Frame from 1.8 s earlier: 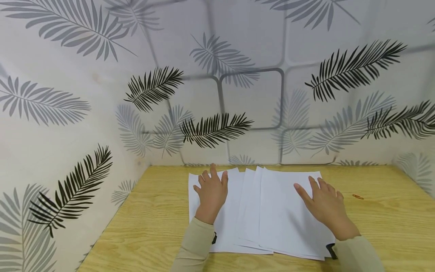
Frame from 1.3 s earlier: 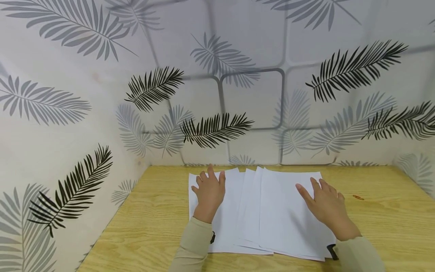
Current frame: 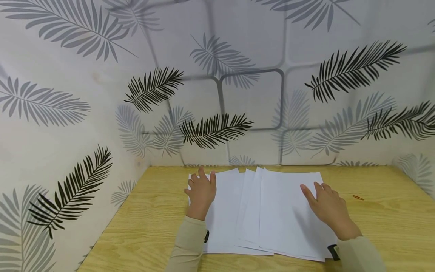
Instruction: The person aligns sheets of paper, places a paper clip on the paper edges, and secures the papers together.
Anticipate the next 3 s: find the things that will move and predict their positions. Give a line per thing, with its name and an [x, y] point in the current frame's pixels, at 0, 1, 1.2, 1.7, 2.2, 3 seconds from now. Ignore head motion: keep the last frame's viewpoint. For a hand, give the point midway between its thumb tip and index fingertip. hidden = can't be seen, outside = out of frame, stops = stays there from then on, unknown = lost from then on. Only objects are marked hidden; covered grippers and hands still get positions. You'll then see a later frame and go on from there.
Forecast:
left hand: [209, 167] [206, 168] [205, 169] [204, 171] [203, 175] [203, 178]

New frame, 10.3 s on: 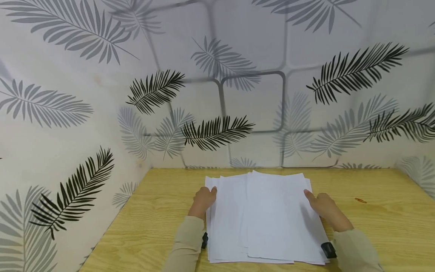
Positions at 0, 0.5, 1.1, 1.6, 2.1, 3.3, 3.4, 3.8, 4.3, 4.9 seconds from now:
left hand: [214, 186] [217, 187] [220, 187] [222, 188] [226, 189] [231, 188] [231, 188] [233, 189] stops
right hand: [305, 190] [304, 190] [302, 190] [301, 190] [299, 191] [295, 190] [295, 191] [294, 192] stops

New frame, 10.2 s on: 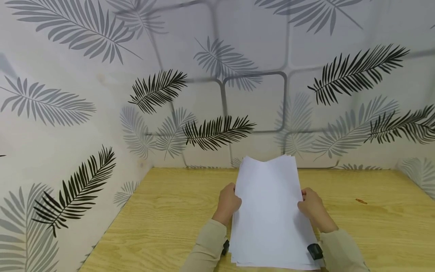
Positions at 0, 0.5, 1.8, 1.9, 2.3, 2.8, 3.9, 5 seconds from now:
stack of white paper sheets: [271, 210] [271, 204] [271, 172] [271, 169] [272, 161] [272, 165] [270, 169] [269, 170]
left hand: [237, 191] [236, 181] [238, 165] stops

